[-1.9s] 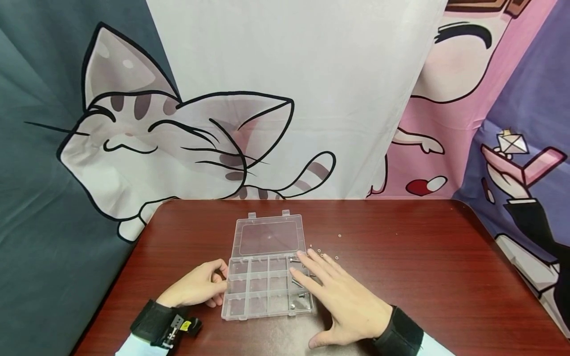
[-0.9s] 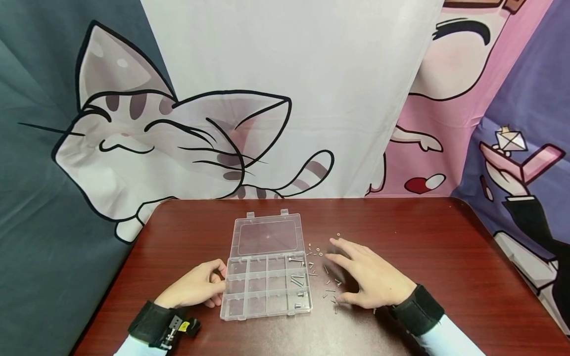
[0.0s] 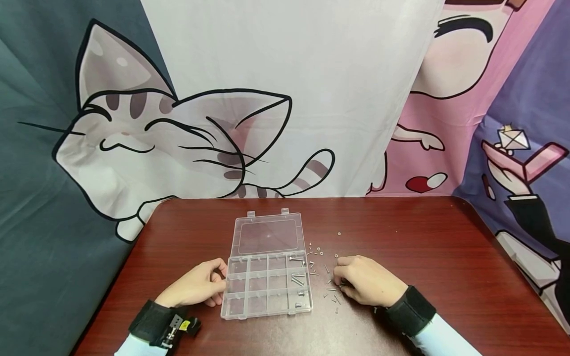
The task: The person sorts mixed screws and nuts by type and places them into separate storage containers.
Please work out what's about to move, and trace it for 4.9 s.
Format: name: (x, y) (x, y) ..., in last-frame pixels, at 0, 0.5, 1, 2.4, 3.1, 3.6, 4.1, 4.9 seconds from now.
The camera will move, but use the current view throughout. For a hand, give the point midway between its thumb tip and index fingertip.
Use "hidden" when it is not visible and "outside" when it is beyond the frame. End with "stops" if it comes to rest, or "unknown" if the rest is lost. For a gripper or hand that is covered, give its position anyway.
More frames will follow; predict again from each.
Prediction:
short silver screw: (339, 284) (341, 285) (336, 282) (298, 288) (301, 296) stops
short silver screw: hidden hidden hidden hidden hidden (375, 311) (374, 312) (359, 302)
right hand: (335, 287) (337, 287) (332, 282) (296, 289) (318, 293) (360, 307) (365, 318) (357, 305)

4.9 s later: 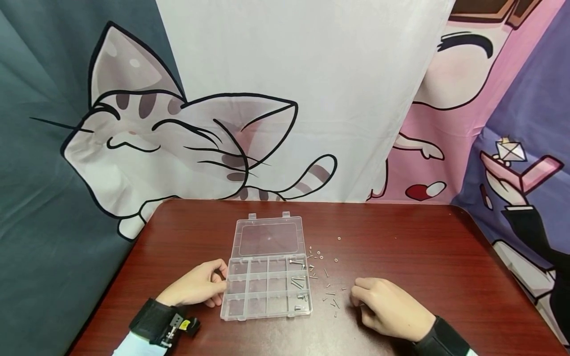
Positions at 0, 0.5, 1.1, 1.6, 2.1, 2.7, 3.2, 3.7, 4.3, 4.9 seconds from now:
short silver screw: (358, 306) (322, 290) (299, 293) (299, 297) stops
right hand: (356, 308) (319, 293) (294, 293) (279, 300) (289, 286) (304, 263) (304, 265) (309, 266) (309, 265) (305, 273)

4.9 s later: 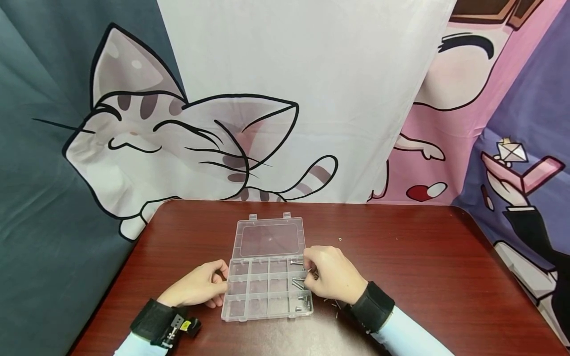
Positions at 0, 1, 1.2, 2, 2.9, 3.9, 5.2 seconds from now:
short silver screw: (308, 273) (297, 295) (299, 297) (304, 303) (304, 303) hidden hidden
thin silver screw: (337, 304) (337, 304) (337, 304) (337, 304) (338, 304) (318, 285) hidden
right hand: (306, 273) (284, 297) (280, 301) (323, 297) (334, 307) (316, 286) (263, 286)

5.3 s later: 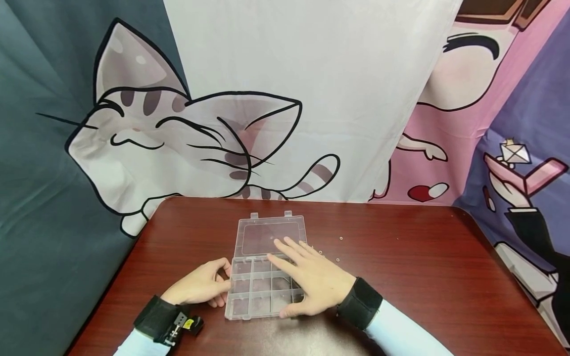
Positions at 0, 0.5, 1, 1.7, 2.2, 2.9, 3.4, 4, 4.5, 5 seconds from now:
thin silver screw: hidden hidden (332, 294) (332, 295) (326, 285) (283, 276) (283, 286) stops
right hand: (268, 283) (307, 290) (327, 296) (330, 296) (325, 288) (281, 276) (261, 283) (292, 269) (317, 272) (320, 272)

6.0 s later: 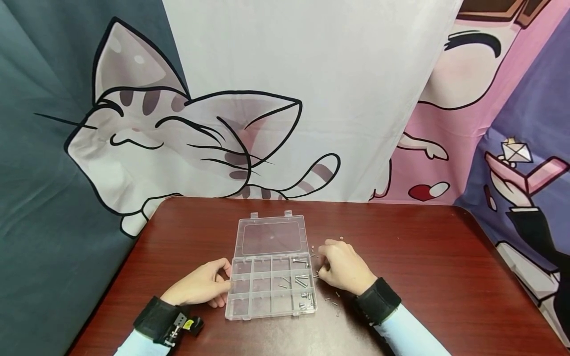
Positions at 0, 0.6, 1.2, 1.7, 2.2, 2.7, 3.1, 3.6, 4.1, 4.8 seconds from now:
thin silver screw: (322, 267) (296, 272) (281, 281) stops
right hand: (318, 268) (289, 273) (270, 282) (276, 283) (301, 272) (308, 277) (309, 276) (313, 277) (319, 278) (320, 282)

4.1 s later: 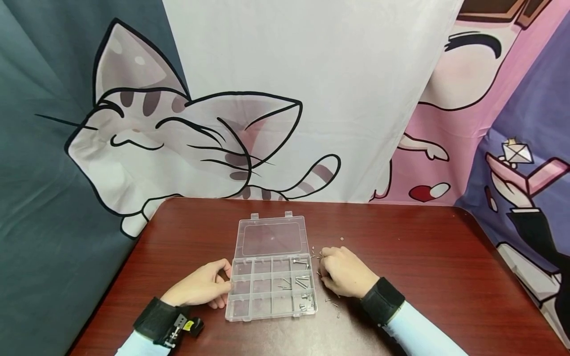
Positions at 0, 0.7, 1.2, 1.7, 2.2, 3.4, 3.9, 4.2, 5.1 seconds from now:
thin silver screw: (323, 277) (323, 279) (322, 274) (297, 271) (278, 276) (282, 287) stops
thin silver screw: hidden hidden hidden hidden hidden hidden (347, 289) (345, 289) (326, 280)
right hand: (319, 279) (320, 283) (321, 273) (291, 271) (271, 277) (321, 272) (339, 284) (337, 291) (323, 282)

